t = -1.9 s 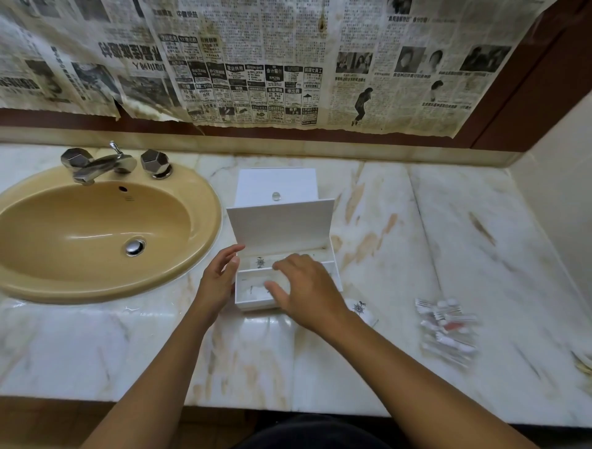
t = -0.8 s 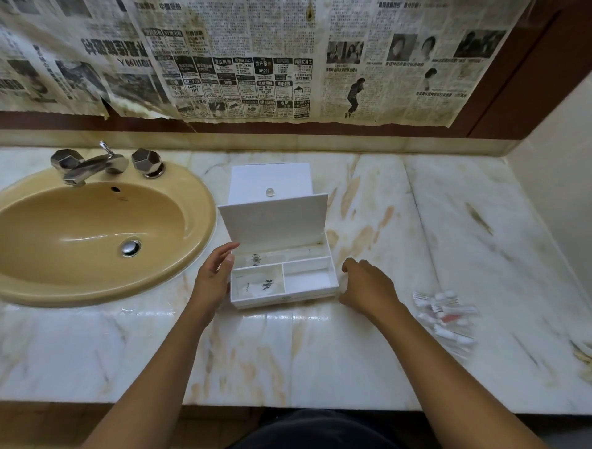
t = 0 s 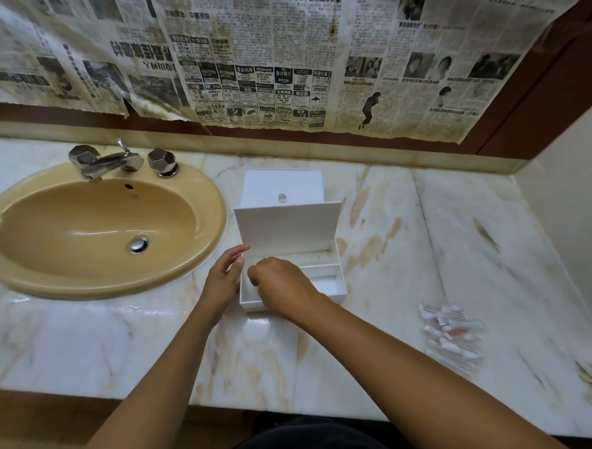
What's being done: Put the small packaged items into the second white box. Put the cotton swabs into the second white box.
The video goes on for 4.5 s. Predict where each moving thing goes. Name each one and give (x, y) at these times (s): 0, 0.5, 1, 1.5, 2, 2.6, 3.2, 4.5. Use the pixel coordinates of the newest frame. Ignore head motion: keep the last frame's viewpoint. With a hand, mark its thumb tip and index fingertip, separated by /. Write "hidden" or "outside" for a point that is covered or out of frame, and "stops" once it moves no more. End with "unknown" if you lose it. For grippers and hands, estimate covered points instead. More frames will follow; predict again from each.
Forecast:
white sachet with black logo: (309, 279) (280, 268) (265, 281) (261, 287) stops
right hand: (268, 279)/(263, 287) (233, 296)/(255, 292) (230, 314)/(250, 298) (242, 311)/(268, 291) (281, 278)/(288, 273) (412, 295)/(433, 286) (374, 289)/(385, 283) (351, 293)/(356, 277)

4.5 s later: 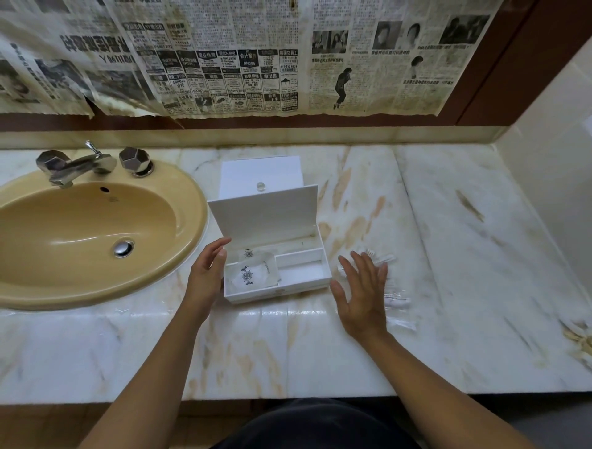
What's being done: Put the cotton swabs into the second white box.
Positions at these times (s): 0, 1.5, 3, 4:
cotton swab packet with red file: (441, 303) (441, 303) (441, 303) (349, 261)
right hand: (335, 276)/(340, 259) (293, 246)/(291, 246) (213, 313)/(243, 282) (351, 254)/(340, 239)

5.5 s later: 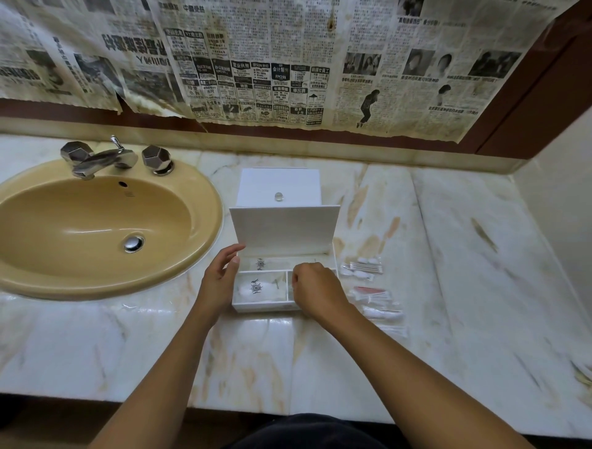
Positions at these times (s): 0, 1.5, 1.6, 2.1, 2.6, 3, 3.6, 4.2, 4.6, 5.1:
clear cotton swab packet: (367, 266) (355, 264) (355, 264) (318, 245) (297, 286) (299, 288) (310, 289) (310, 289) hidden hidden
clear cotton swab packet: (355, 273) (355, 273) (355, 273) (355, 273) (355, 273) (355, 273) (347, 270) (338, 239) (301, 288) (297, 292)
right hand: (308, 284)/(298, 284) (369, 267)/(357, 265) (367, 265)/(357, 267) (323, 247)/(323, 251) (302, 280)/(301, 289) (299, 266)/(303, 279) (351, 273)/(348, 263) (341, 240)/(339, 240) (317, 280)/(304, 280) (302, 284)/(301, 293)

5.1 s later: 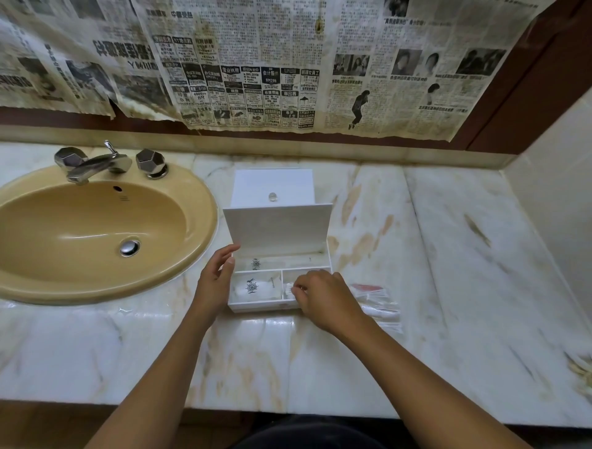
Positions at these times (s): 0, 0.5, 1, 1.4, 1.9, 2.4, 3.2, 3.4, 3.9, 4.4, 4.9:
clear cotton swab packet: (292, 291) (305, 288) (305, 288) (305, 288) hidden hidden hidden hidden hidden hidden hidden
clear cotton swab packet: (370, 294) (363, 291) (357, 289) (350, 264) (294, 283) (293, 290) (306, 289) (306, 289) (306, 289) hidden hidden
clear cotton swab packet: hidden hidden hidden hidden (370, 303) (370, 303) (355, 292) (352, 294) (345, 265) (293, 280) (291, 286)
right hand: (297, 283)/(296, 292) (353, 282)/(352, 267) (370, 289)/(368, 299) (348, 264)/(346, 263) (300, 278)/(294, 276) (290, 287)/(303, 302) (354, 287)/(357, 282) (355, 289)/(360, 296) (352, 261)/(348, 266) (304, 277)/(297, 282) (298, 283)/(298, 293)

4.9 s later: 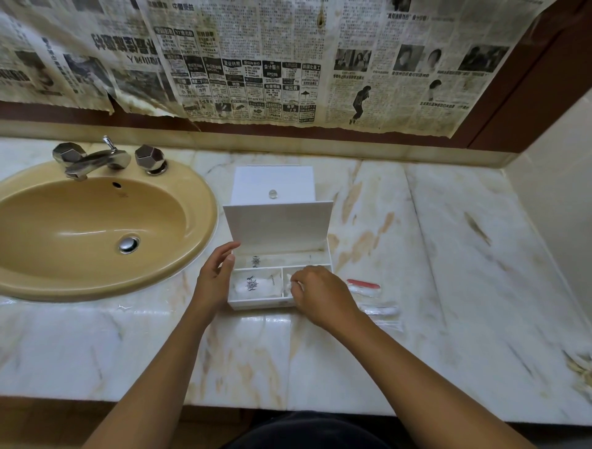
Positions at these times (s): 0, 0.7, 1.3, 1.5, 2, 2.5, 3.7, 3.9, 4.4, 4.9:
clear cotton swab packet: (291, 283) (307, 283) (307, 283) (307, 283) hidden hidden hidden hidden hidden hidden
cotton swab packet with red file: (364, 286) (359, 282) (355, 279) (351, 264) (302, 273) (292, 285) (305, 285) stops
cotton swab packet with red file: (380, 310) (380, 310) (380, 310) (380, 310) (380, 310) (380, 310) (365, 301) (363, 300) (347, 280) (328, 250)
right hand: (299, 280)/(298, 291) (346, 262)/(346, 252) (351, 275)/(352, 270) (344, 260)/(346, 253) (295, 273)/(295, 264) (296, 284)/(310, 300) (363, 311)/(354, 277) (372, 317)/(357, 285) (350, 291)/(343, 271) (330, 247)/(332, 251)

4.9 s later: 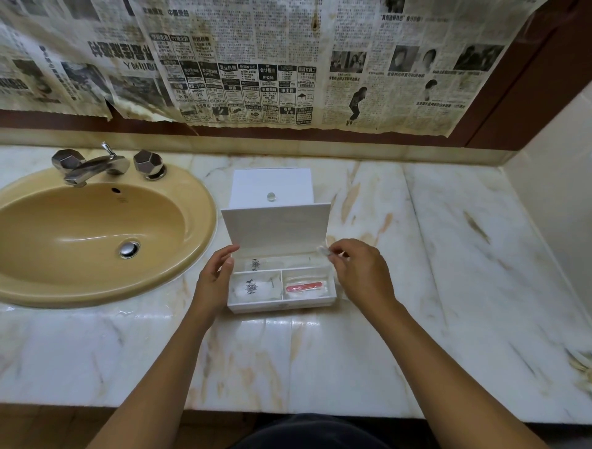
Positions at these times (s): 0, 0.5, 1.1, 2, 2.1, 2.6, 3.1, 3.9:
cotton swab packet with red file: (326, 252) (293, 286) (294, 286) (303, 286) (303, 286) (303, 286) (303, 286) hidden
clear cotton swab packet: (377, 327) (377, 327) (377, 327) (343, 290) (342, 290) (339, 271) (300, 275) (296, 281)
right hand: (329, 249)/(331, 253) (307, 284)/(304, 289) (289, 285)/(296, 295) (350, 297)/(342, 288) (352, 297)/(342, 291) (350, 271)/(339, 263) (304, 270)/(295, 271) (279, 293)/(297, 305)

